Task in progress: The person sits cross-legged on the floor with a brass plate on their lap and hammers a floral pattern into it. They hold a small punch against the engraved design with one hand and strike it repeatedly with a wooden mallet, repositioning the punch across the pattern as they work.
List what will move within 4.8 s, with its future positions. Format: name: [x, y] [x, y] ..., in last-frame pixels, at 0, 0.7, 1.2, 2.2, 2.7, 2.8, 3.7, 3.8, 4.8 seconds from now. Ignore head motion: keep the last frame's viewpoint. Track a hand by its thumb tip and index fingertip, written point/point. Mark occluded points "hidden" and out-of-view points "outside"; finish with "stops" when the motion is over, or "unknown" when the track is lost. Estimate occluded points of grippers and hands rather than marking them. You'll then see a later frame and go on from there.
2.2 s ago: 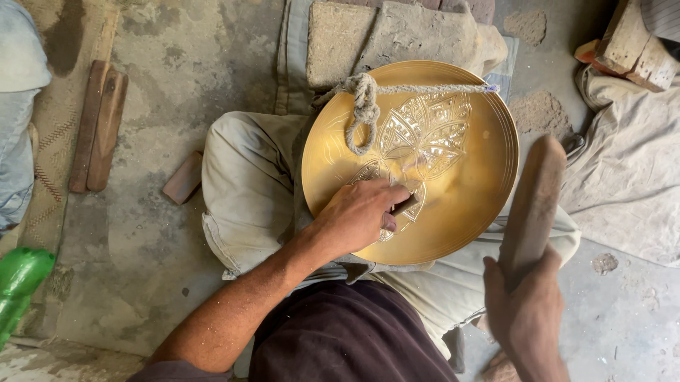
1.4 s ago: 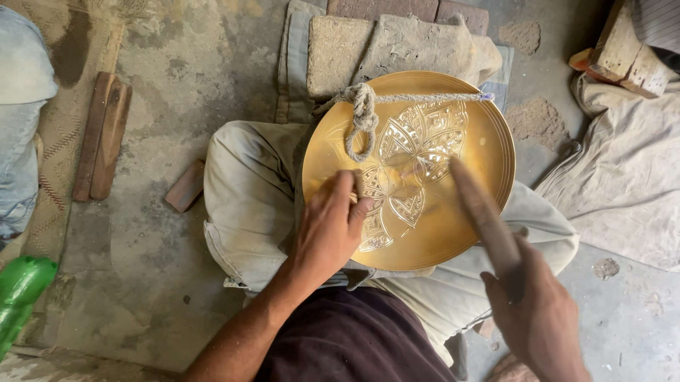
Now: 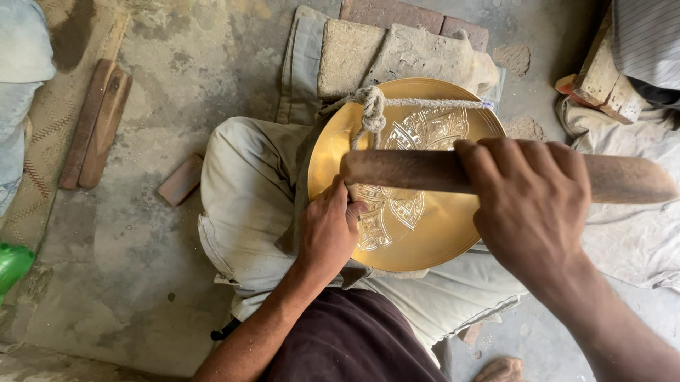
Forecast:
wooden mallet stick: [508, 175] [473, 157] [486, 177] [470, 174] [487, 167] [505, 195] [498, 198] [495, 210] [521, 274]
small engraving punch: [352, 194] [353, 193] [354, 199] [357, 203] [359, 207] [357, 210] [361, 213] [358, 213] [253, 208]
left hand: [366, 203]/[352, 191] [364, 205]/[353, 192] [366, 209]/[354, 197] [371, 216]/[357, 203] [373, 219]/[356, 204] [374, 221]/[357, 203] [376, 227]/[357, 207] [376, 230]/[357, 211] [270, 206]/[258, 200]
right hand: [494, 169]/[469, 143] [486, 172]/[491, 130] [492, 171]/[472, 147] [492, 183]/[486, 163] [491, 190]/[505, 160] [495, 187]/[477, 170] [500, 199]/[491, 170] [496, 208]/[475, 187] [491, 274]/[507, 275]

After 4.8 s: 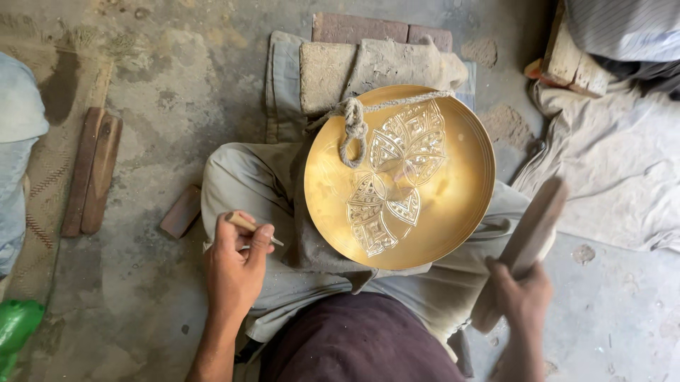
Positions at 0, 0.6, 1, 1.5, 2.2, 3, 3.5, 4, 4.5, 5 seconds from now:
wooden mallet stick: [521, 255] [515, 271] [510, 266] [510, 251] [490, 156] [491, 152] [491, 138] [499, 145] [491, 137] [488, 135]
small engraving punch: [253, 228] [296, 170] [294, 155] [356, 157] [381, 163] [374, 165] [364, 172] [361, 176] [357, 181] [353, 190]
left hand: [269, 223]/[256, 220] [303, 178]/[296, 175] [310, 164]/[299, 153] [370, 176]/[358, 156] [382, 179]/[378, 160] [376, 182]/[370, 159] [372, 187]/[359, 170] [372, 189]/[358, 177] [370, 191]/[355, 186] [370, 196]/[350, 192]
right hand: [492, 259]/[508, 258] [488, 275]/[502, 270] [485, 269]/[496, 266] [488, 260]/[498, 259] [504, 168]/[500, 139] [501, 157]/[483, 134] [510, 143]/[501, 112] [495, 140]/[474, 122] [484, 134]/[465, 121] [478, 124]/[452, 117]

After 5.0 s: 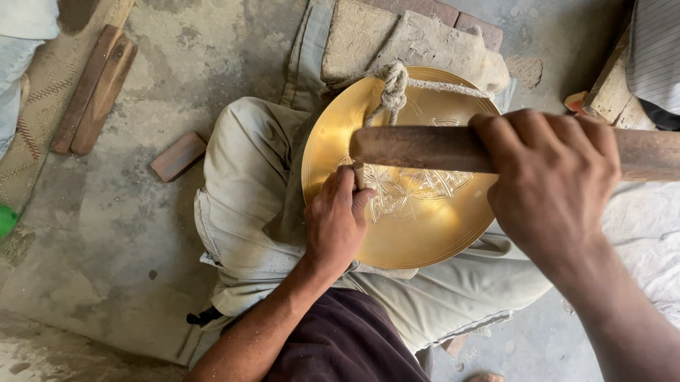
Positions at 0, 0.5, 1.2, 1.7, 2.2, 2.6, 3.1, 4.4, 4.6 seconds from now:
wooden mallet stick: [521, 151] [522, 151] [471, 151] [457, 144] [461, 158] [570, 226] [486, 319] [555, 182] [517, 173]
small engraving punch: [359, 177] [353, 184] [351, 188] [352, 194] [353, 197] [311, 180] [261, 195] [378, 172] [376, 171]
left hand: [375, 188]/[354, 179] [374, 193]/[355, 190] [375, 198]/[354, 192] [375, 204]/[353, 196] [377, 208]/[355, 199] [326, 185]/[311, 182] [282, 205]/[262, 180] [386, 182]/[379, 166] [386, 183]/[376, 171]
right hand: [512, 136]/[486, 122] [500, 133]/[468, 120] [488, 143]/[461, 122] [472, 151]/[465, 113] [480, 169]/[472, 128] [534, 256]/[574, 239] [465, 305]/[465, 307] [509, 219]/[560, 184] [506, 203]/[539, 165]

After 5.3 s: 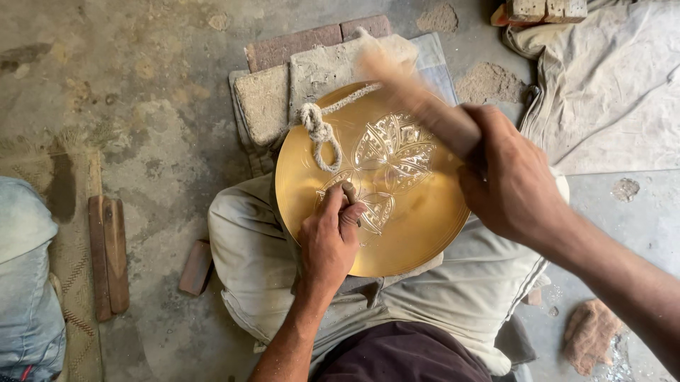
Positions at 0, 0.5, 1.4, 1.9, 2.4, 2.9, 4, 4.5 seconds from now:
wooden mallet stick: [452, 127] [462, 131] [486, 171] [488, 185] [499, 205] [597, 263] [458, 116] [489, 183]
small engraving punch: [351, 195] [351, 197] [364, 203] [371, 205] [380, 213] [261, 220] [346, 194] [370, 196]
left hand: [363, 203]/[351, 197] [365, 203]/[352, 197] [373, 210]/[363, 198] [377, 216]/[371, 199] [375, 222]/[382, 206] [271, 220]/[263, 208] [364, 202]/[344, 201] [375, 215]/[372, 192]
right hand: [468, 162]/[466, 116] [470, 167]/[475, 120] [493, 173]/[468, 146] [499, 194]/[477, 159] [494, 234]/[509, 190] [552, 272]/[598, 244] [443, 165]/[465, 128] [488, 209]/[504, 170]

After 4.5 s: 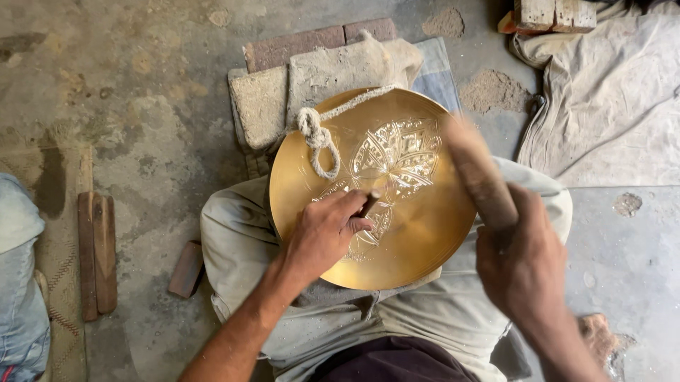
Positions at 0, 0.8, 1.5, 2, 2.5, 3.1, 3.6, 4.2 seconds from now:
wooden mallet stick: [491, 196] [481, 283] [493, 255] [485, 203] [477, 189] [481, 177] [488, 219] [520, 162]
small engraving punch: [368, 205] [399, 213] [394, 226] [360, 202] [345, 195] [349, 199] [337, 205] [360, 206]
left hand: [372, 224]/[369, 200] [381, 212]/[414, 206] [374, 224]/[412, 212] [362, 214]/[359, 196] [362, 206]/[343, 199] [365, 208]/[345, 198] [349, 206]/[341, 197] [371, 222]/[363, 195]
right hand: [489, 223]/[507, 184] [462, 312]/[496, 289] [486, 270]/[514, 254] [493, 205]/[477, 185] [491, 191]/[479, 160] [491, 177]/[470, 155] [503, 217]/[488, 190] [488, 218]/[518, 182]

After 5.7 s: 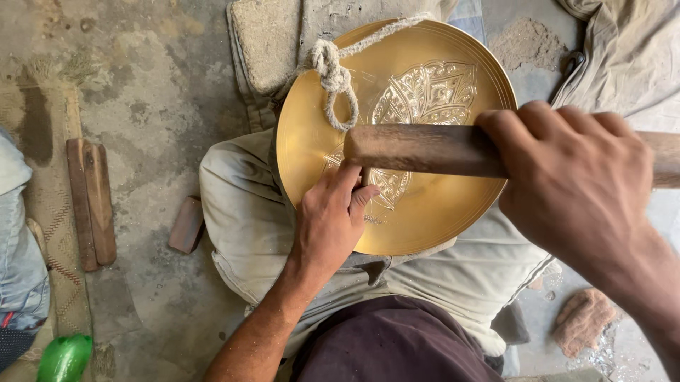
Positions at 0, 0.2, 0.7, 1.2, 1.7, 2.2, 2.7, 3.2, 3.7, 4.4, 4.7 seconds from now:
wooden mallet stick: [515, 153] [518, 170] [543, 147] [538, 169] [522, 227] [530, 234] [533, 179] [540, 184] [524, 219] [532, 268] [537, 260]
small engraving punch: [364, 177] [366, 177] [371, 162] [378, 168] [415, 191] [384, 155] [381, 170] [379, 176] [407, 192] [414, 181] [419, 198]
left hand: [378, 187]/[363, 164] [378, 187]/[363, 169] [389, 179]/[367, 168] [390, 187]/[376, 164] [395, 197]/[425, 186] [393, 176]/[382, 154] [392, 190]/[381, 158] [393, 191]/[380, 171] [394, 207]/[418, 181] [402, 204]/[424, 175] [399, 211]/[426, 186]
right hand: [505, 150]/[491, 123] [525, 168]/[501, 137] [550, 153]/[551, 117] [538, 172]/[513, 144] [509, 252]/[535, 226] [498, 261]/[524, 240] [540, 183]/[547, 155] [525, 190]/[516, 164] [517, 241]/[539, 215] [493, 281]/[528, 271] [511, 281]/[554, 260]

